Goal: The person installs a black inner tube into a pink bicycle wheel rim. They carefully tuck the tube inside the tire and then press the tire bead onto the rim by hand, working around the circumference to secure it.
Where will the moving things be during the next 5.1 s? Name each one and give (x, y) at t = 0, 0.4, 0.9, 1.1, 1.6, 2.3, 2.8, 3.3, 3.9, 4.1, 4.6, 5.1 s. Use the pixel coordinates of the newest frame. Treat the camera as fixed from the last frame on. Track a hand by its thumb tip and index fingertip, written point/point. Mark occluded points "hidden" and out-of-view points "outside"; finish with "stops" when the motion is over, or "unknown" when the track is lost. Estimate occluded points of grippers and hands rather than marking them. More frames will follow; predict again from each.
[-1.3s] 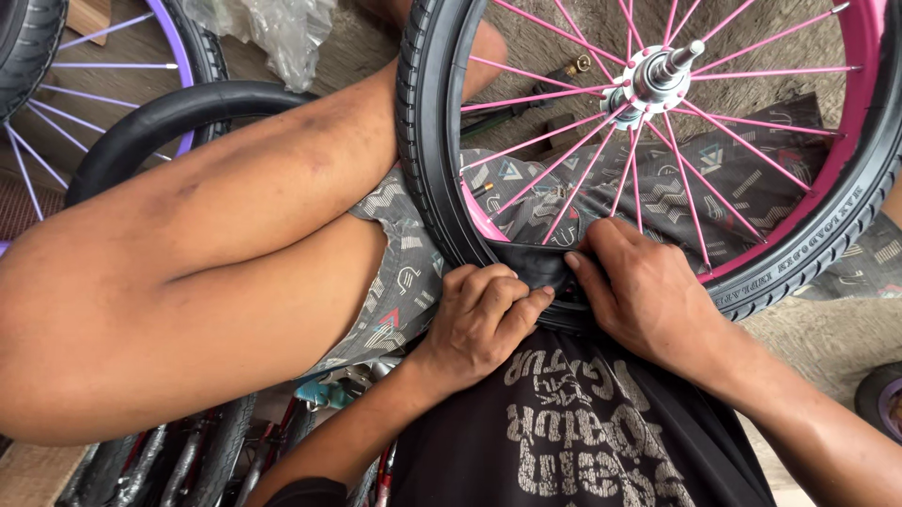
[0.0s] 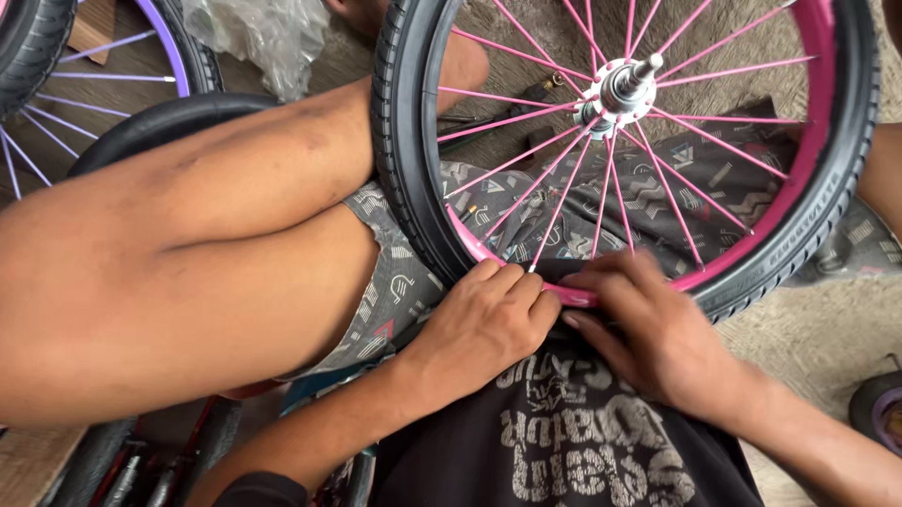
pink bicycle wheel with black tire: (623, 93) (618, 91) (614, 80) (622, 77) outside outside outside outside outside outside outside outside
left hand: (533, 317)/(534, 313) (537, 314)/(554, 291) (544, 311)/(564, 277) (549, 279)/(572, 257) outside outside outside outside outside outside outside outside
right hand: (572, 331)/(578, 296) (578, 350)/(597, 295) (626, 323)/(642, 270) (669, 272)/(667, 234) outside outside unknown

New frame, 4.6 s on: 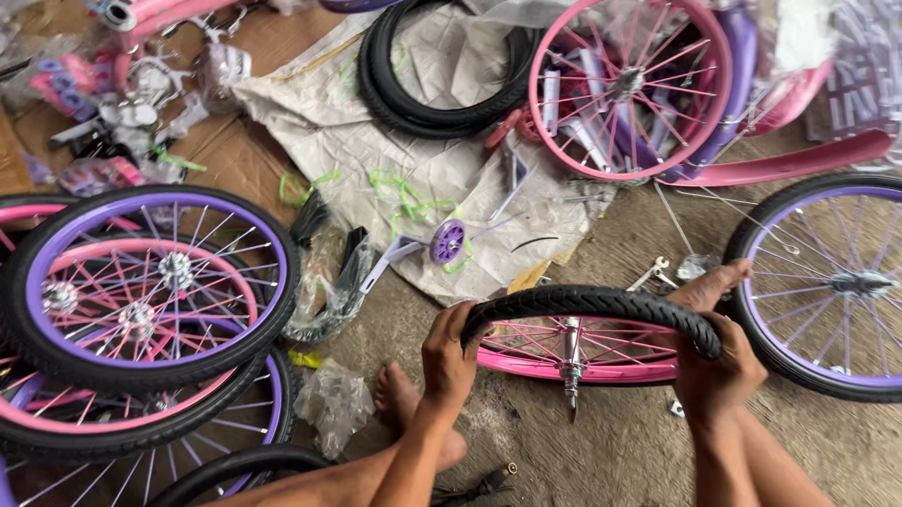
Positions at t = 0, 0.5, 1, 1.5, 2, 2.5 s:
pink bicycle wheel with black tire: (578, 338) (576, 344) (616, 374) (616, 364) (628, 388) (538, 374)
left hand: (488, 325)/(472, 301) (472, 326)/(454, 318) (513, 377)/(491, 360) (517, 366)/(514, 330) (526, 405)/(519, 367) (457, 395)/(454, 356)
right hand: (684, 318)/(702, 316) (674, 347)/(676, 311) (590, 384)/(596, 353) (588, 359)/(586, 339) (643, 390)/(636, 362) (595, 385)/(585, 355)

